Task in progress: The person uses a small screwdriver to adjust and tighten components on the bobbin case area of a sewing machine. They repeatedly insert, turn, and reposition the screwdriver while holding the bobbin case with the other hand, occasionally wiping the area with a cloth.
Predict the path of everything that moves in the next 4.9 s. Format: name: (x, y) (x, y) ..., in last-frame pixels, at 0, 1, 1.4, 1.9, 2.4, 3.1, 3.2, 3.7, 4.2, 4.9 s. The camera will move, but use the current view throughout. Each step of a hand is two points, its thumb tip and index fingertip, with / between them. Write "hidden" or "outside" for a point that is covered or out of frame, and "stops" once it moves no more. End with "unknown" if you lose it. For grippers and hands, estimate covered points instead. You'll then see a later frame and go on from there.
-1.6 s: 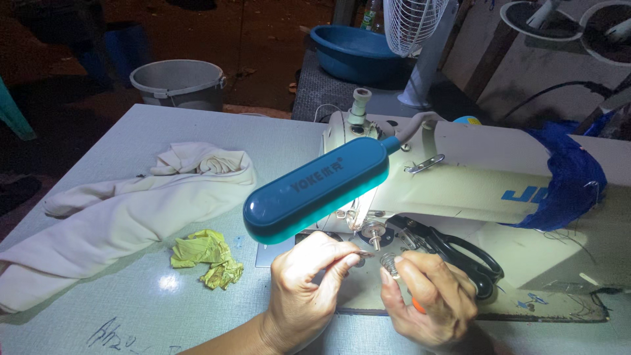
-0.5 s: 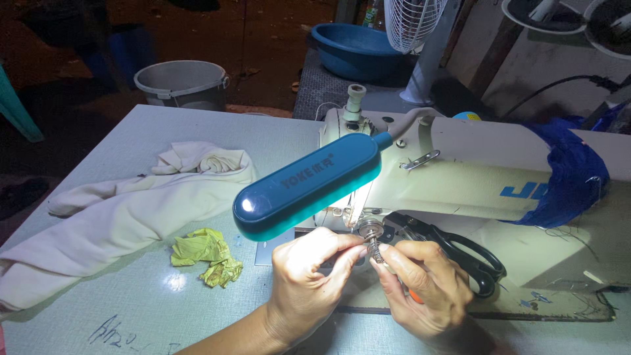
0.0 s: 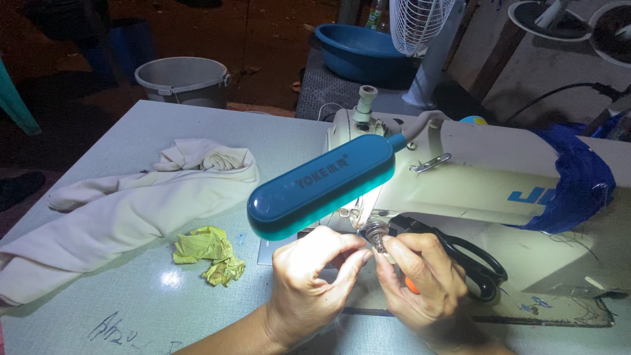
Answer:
gray screwdriver with orange end: (411, 285) (411, 281) (431, 274) (423, 283) (412, 280) (406, 290) (406, 292) (401, 300) hidden hidden
white tension knob: hidden (389, 253) (405, 246) (390, 249) (381, 248) (374, 248) stops
metal coil spring: (379, 241) (377, 239) (379, 227) hidden hidden (371, 234) stops
left hand: (364, 251)/(361, 244) (360, 257)/(375, 242) (372, 252)/(381, 237) (373, 245)/(380, 227) (368, 247)/(381, 229) (344, 256)/(359, 238) (345, 257)/(360, 241) (354, 261)/(357, 254) (348, 262)/(352, 256) (348, 261)/(357, 251)
right hand: (380, 251)/(386, 237) (383, 249)/(389, 233) (389, 251)/(412, 232) (379, 254)/(397, 238) (370, 255)/(387, 242) (371, 256)/(378, 240) (369, 255)/(379, 240) (368, 273)/(380, 246) (364, 257)/(389, 253) (370, 259)/(382, 252)

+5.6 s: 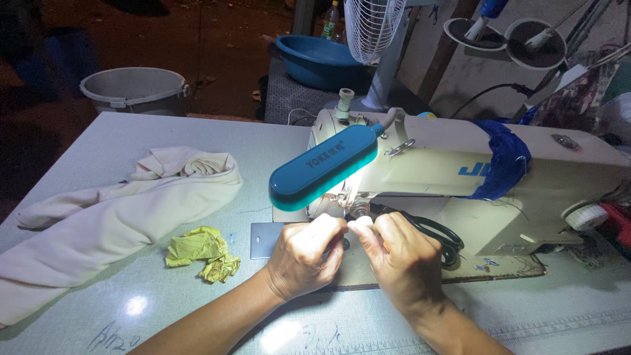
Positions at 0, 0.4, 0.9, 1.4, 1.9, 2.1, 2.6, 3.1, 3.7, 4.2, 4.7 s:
left hand: (340, 240)/(344, 231) (340, 238)/(346, 229) (344, 241)/(350, 230) (353, 231)/(345, 229) (346, 233)/(344, 228) (343, 232)/(340, 231) (344, 236)/(341, 232) stops
right hand: (355, 225)/(373, 230) (355, 225)/(369, 225) (359, 228)/(369, 224) (351, 255)/(369, 226) (357, 231)/(379, 232) (363, 237)/(368, 222) (356, 244)/(377, 210) (351, 239)/(376, 227) (355, 221)/(374, 227) (350, 225)/(374, 234) (354, 229)/(369, 223)

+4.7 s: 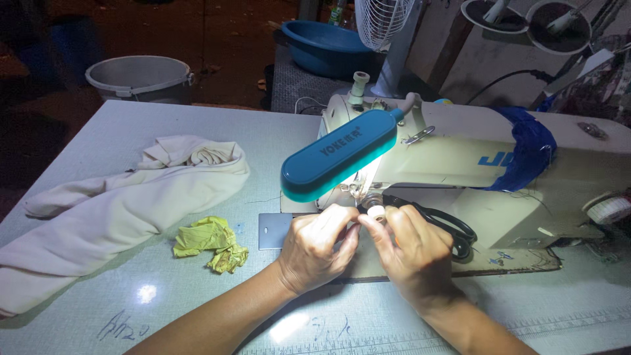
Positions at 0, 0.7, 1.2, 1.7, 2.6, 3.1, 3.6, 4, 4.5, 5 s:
left hand: (356, 228)/(354, 220) (353, 228)/(359, 199) stops
right hand: (364, 217)/(380, 211) (359, 225)/(386, 217) (364, 234)/(387, 205) (369, 233)/(385, 211) (360, 231)/(385, 205) (358, 228)/(389, 212) (363, 230)/(386, 209) (359, 216)/(383, 217) (362, 221)/(387, 219) (359, 217)/(384, 216)

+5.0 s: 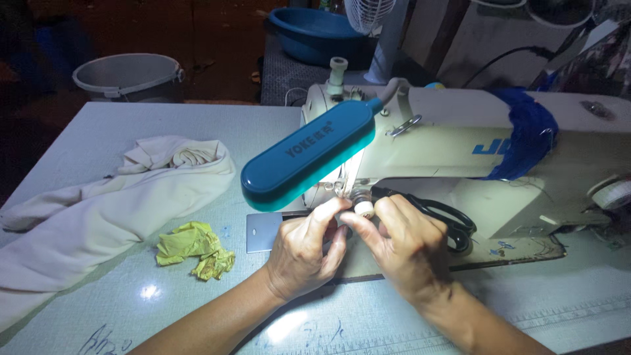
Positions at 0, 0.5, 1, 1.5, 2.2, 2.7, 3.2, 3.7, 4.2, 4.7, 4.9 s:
gray screwdriver with orange end: hidden hidden (395, 232) (414, 232) (406, 227) (402, 226) (405, 226) (407, 227) (410, 228) hidden hidden
left hand: (342, 229)/(342, 198) (341, 229)/(341, 195) (342, 231)/(344, 199) (357, 237)/(348, 206) (343, 234)/(336, 207) (338, 238)/(331, 212) (346, 246)/(333, 212) (338, 234)/(320, 209) (346, 248)/(331, 212) (343, 243)/(337, 226) (338, 243)/(340, 237)
right hand: (347, 218)/(373, 216) (346, 213)/(374, 216) (361, 213)/(375, 213) (375, 227)/(374, 202) (377, 214)/(377, 202) (376, 207)/(373, 198) (373, 205)/(372, 200) (378, 212)/(379, 201) (376, 209)/(377, 195) (362, 235)/(380, 205) (350, 223)/(372, 207)

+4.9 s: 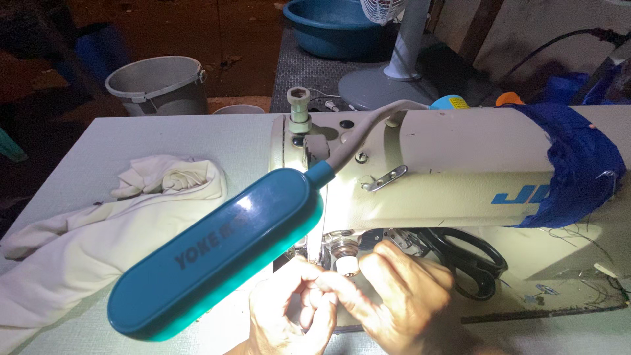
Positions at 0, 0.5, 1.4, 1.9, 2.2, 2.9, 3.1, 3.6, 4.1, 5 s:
gray screwdriver with orange end: hidden hidden (412, 298) (417, 289) (406, 286) (420, 290) (416, 292) (414, 291) (413, 296) hidden
left hand: (328, 292)/(328, 287) (326, 290)/(318, 271) (320, 284)/(318, 249) (321, 287)/(322, 250) (320, 285)/(323, 255) (322, 281)/(315, 249) (328, 289)/(320, 246) (340, 296)/(317, 243) (333, 289)/(316, 259) (325, 283)/(321, 289)
right hand: (334, 278)/(362, 260) (339, 287)/(335, 266) (367, 280)/(362, 237) (373, 289)/(366, 247) (361, 291)/(359, 292) (382, 281)/(367, 259) (382, 287)/(368, 261) (383, 290)/(368, 253) (368, 289)/(372, 262) (331, 283)/(340, 270)

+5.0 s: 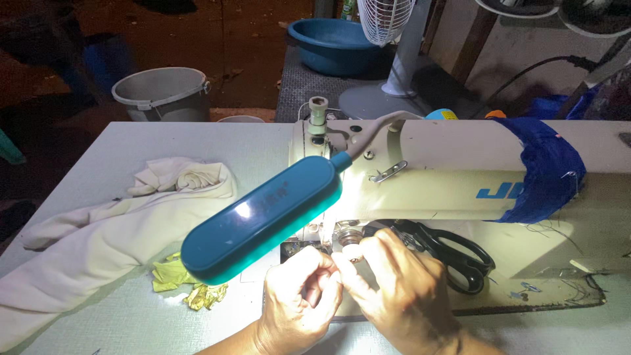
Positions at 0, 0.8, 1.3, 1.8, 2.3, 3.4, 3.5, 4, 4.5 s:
gray screwdriver with orange end: hidden hidden (410, 296) (404, 295) (415, 300) (397, 282) (395, 285) hidden hidden
crumpled yellow cloth: (187, 285) (187, 285) (187, 285) (207, 288) (343, 328) (377, 340) (389, 319) (457, 263) (435, 272)
left hand: (336, 271)/(332, 276) (267, 214)/(270, 211) (262, 194)/(259, 187) (213, 288)/(206, 253) (320, 324)/(328, 295) (331, 280)/(333, 277) (355, 280)/(339, 264) (369, 249)/(346, 261) (356, 267)/(344, 253)
right hand: (344, 268)/(353, 254) (378, 270)/(388, 254) (412, 315)/(383, 285) (393, 316)/(399, 283) (405, 307)/(410, 289) (392, 291)/(383, 262) (391, 292)/(383, 267) (396, 312)/(379, 280) (401, 289)/(381, 243)

